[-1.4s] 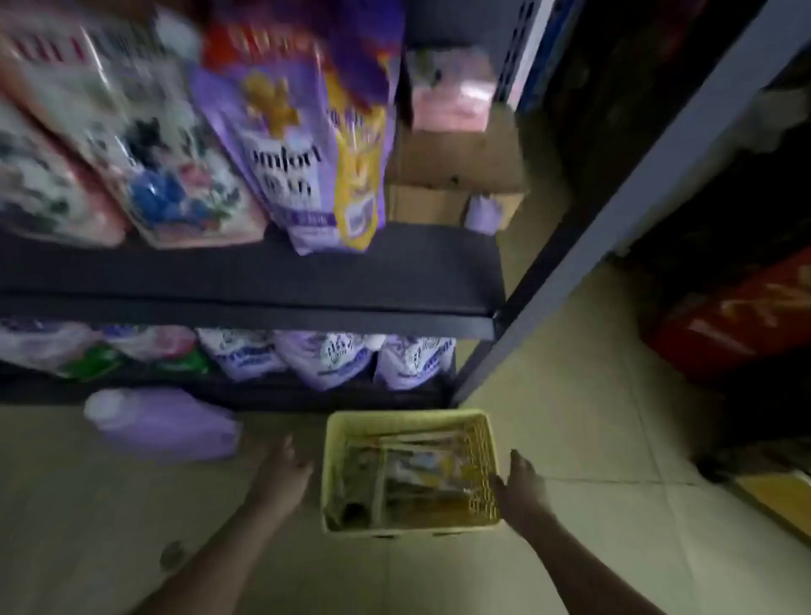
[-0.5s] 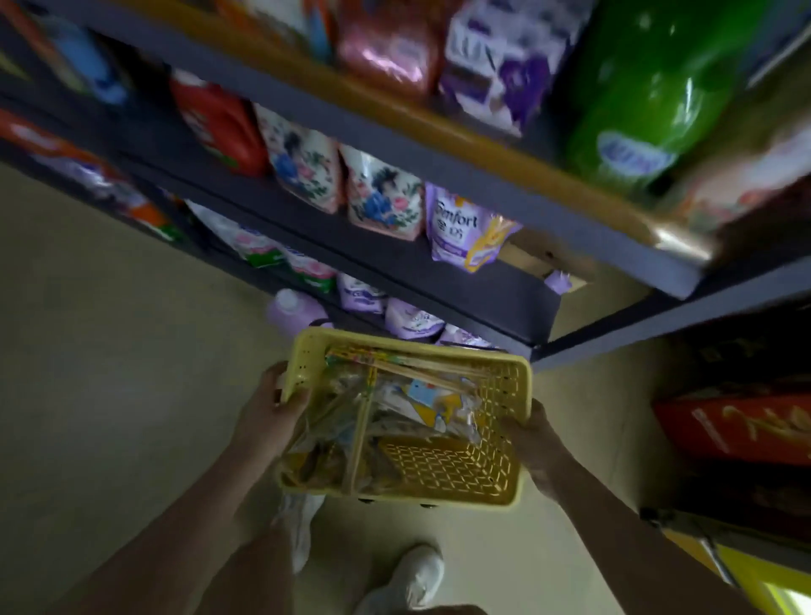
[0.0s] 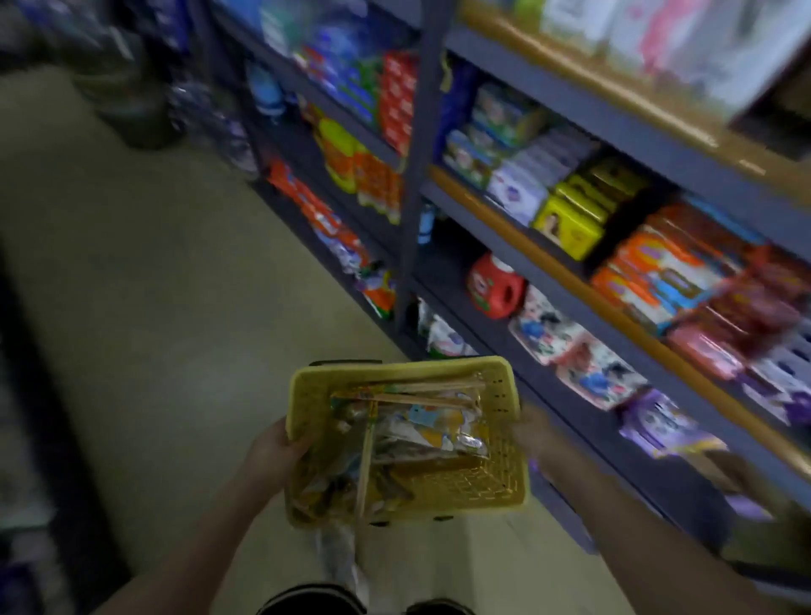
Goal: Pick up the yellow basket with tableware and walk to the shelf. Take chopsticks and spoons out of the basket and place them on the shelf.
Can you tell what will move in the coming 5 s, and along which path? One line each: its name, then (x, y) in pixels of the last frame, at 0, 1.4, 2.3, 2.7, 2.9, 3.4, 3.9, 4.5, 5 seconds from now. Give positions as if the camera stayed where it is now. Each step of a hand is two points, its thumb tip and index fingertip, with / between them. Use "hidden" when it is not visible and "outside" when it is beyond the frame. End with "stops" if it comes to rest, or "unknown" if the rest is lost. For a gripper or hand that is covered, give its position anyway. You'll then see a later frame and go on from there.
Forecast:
yellow plastic basket: (405, 440) outside outside outside (85, 20) (90, 28) (107, 61) stops
bunch of green-tabbed chopstick packs: (408, 398) outside outside (84, 2) (104, 24) (108, 33) (128, 71) (105, 41) outside
single yellow chopstick pack: (366, 459) outside outside (55, 4) (78, 26) (85, 35) (95, 63) (72, 35) outside
yellow-carded spoon pack: hidden hidden hidden hidden hidden hidden hidden (90, 45) outside
left hand: (321, 425)/(317, 423) outside outside outside (66, 9)/(70, 12) (78, 25)/(92, 19) (101, 54)/(103, 62) (75, 29)/(79, 34) outside
right hand: (484, 418)/(482, 411) (54, 17)/(44, 14) outside (97, 16)/(105, 22) (113, 38)/(121, 46) (104, 40)/(119, 39) (121, 77)/(135, 77) (92, 40)/(102, 50) outside

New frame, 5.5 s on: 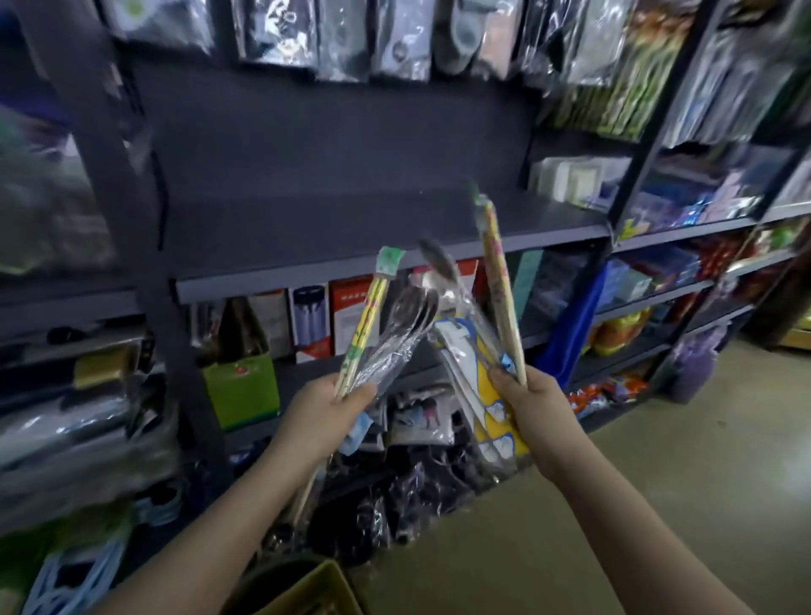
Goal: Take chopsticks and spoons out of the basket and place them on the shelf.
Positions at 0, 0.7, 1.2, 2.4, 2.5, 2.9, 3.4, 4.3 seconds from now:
bunch of green-tabbed chopstick packs: (499, 289) (489, 225) (496, 193) (519, 203) stops
single yellow chopstick pack: (345, 380) (443, 242) (449, 190) (453, 178) (434, 184) (383, 198) (378, 190) (292, 194)
spoon in clear sleeve with blue label: hidden hidden hidden (471, 171) (465, 176) (435, 203) (444, 213) (444, 213)
bunch of spoons with blue labels: (387, 355) (434, 260) (458, 210) hidden hidden hidden (372, 220) (294, 210)
yellow-carded spoon pack: (471, 368) (486, 267) (471, 210) (465, 195) (447, 202) (400, 214) (400, 201) (361, 194)
left hand: (370, 379)/(358, 411) (499, 253)/(467, 251) (478, 208)/(466, 192) (467, 178)/(474, 176) (452, 183)/(450, 182) (402, 196)/(406, 197) (381, 177)/(396, 179) (305, 187)/(311, 190)
right hand: (489, 367)/(494, 388) (491, 284)/(473, 289) (504, 229)/(507, 241) (464, 174)/(467, 179) (458, 177)/(465, 178) (443, 202)/(431, 194) (379, 177)/(378, 187) (353, 194)/(347, 184)

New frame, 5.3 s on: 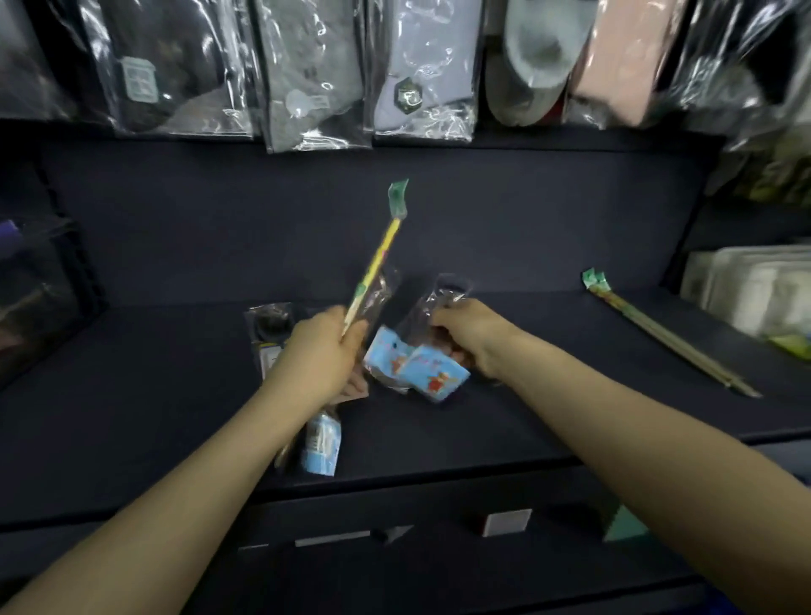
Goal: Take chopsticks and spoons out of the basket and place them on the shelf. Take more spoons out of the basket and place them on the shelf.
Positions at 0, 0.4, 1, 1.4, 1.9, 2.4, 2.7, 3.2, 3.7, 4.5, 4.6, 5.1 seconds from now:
single yellow chopstick pack: (347, 323) (399, 326) (504, 299) (641, 308) (636, 319) hidden hidden hidden hidden hidden hidden hidden
bunch of spoons with blue labels: (424, 342) (460, 357) stops
spoon in clear sleeve with blue label: (347, 374) (427, 346) (560, 365) (560, 382) stops
left hand: (363, 316)/(364, 336) (425, 321)/(444, 318) (524, 274)/(513, 294) (661, 341)/(642, 302) (588, 336)/(580, 324) outside outside outside outside outside outside outside
right hand: (432, 320)/(429, 326) (458, 294)/(467, 303) (542, 323)/(525, 334) (616, 271)/(619, 290) (603, 303)/(599, 293) outside outside outside outside outside outside outside

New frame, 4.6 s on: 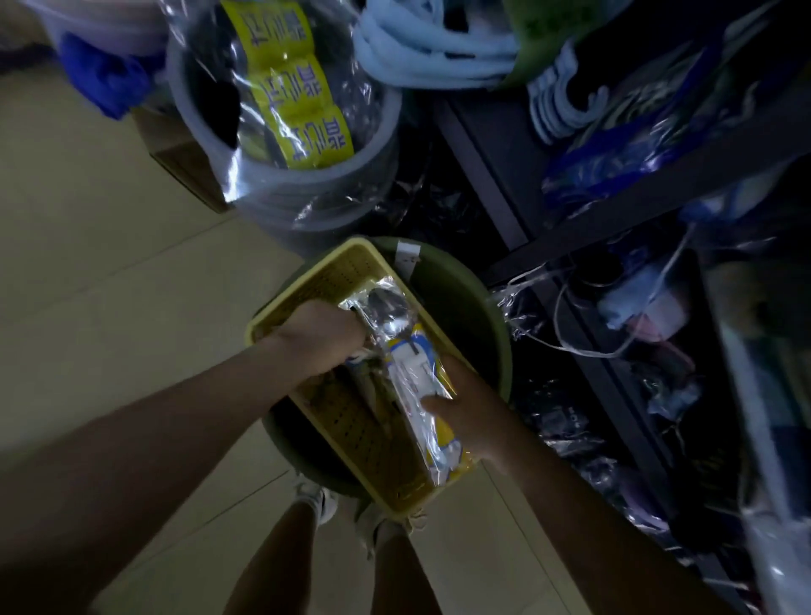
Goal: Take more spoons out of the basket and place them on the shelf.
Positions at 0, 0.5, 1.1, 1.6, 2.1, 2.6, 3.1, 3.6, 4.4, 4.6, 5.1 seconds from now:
bunch of yellow-carded spoon packs: hidden hidden hidden hidden hidden hidden hidden (324, 352) (328, 365) (337, 356) (226, 399)
yellow-carded spoon pack: hidden hidden hidden hidden hidden hidden hidden (361, 371) (414, 392) (423, 385) (604, 324)

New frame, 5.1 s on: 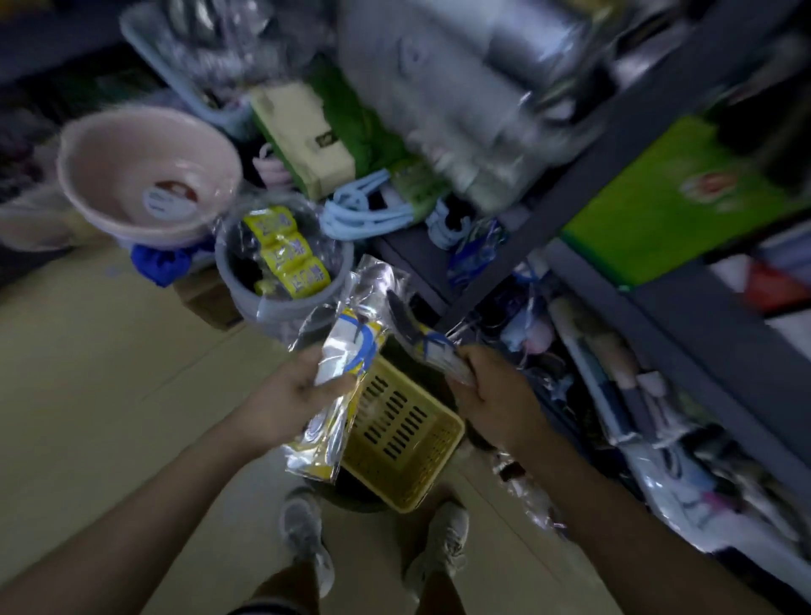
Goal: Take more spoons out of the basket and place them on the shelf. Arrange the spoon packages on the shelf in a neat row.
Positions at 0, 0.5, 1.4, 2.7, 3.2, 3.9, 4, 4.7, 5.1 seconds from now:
bunch of yellow-carded spoon packs: (340, 374) outside outside outside stops
left hand: (363, 376)/(363, 359) outside outside unknown
right hand: (447, 376)/(451, 362) outside outside unknown

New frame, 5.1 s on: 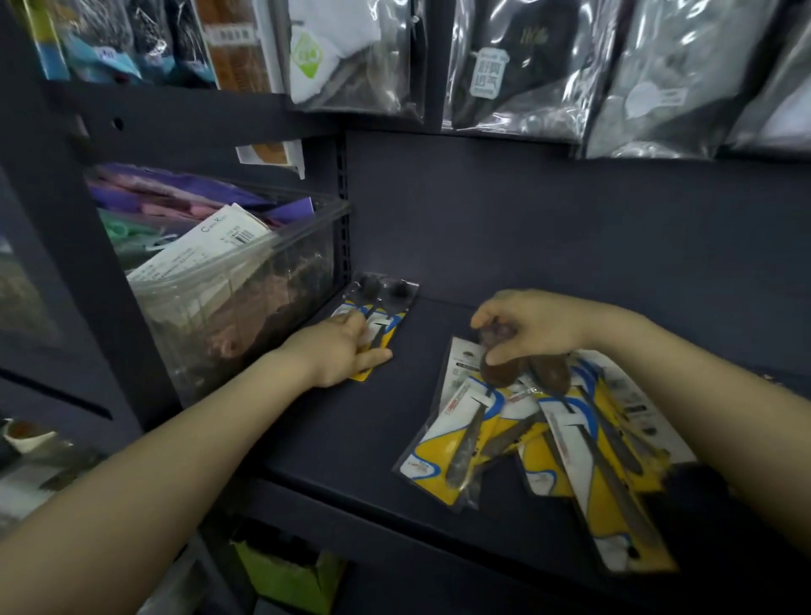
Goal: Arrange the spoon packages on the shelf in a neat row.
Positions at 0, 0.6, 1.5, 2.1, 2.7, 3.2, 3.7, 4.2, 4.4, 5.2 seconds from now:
yellow-carded spoon pack: (383, 327) (281, 368) stops
yellow-carded spoon pack: (463, 425) (447, 383) (399, 341) (410, 339) (372, 355) stops
yellow-carded spoon pack with white back: (459, 374) (459, 374) (459, 374) (453, 418) (338, 314) (141, 275) (288, 296) (292, 348) (290, 360) (249, 385)
left hand: (390, 353)/(361, 339) (457, 341)/(441, 366) (391, 396)/(401, 345) (387, 369)/(402, 347) (339, 318)/(332, 308) (261, 269)/(272, 276) (309, 348)/(335, 299) (291, 395)/(308, 343) (291, 397)/(299, 351) (375, 380)/(387, 366)
right hand: (481, 355)/(468, 324) (463, 299)/(476, 288) (437, 281)/(428, 276) (458, 386)/(424, 346) (402, 303)/(418, 295) (214, 280)/(267, 259) (376, 275)/(359, 254) (350, 306)/(339, 308) (347, 314)/(334, 304) (492, 465)/(453, 409)

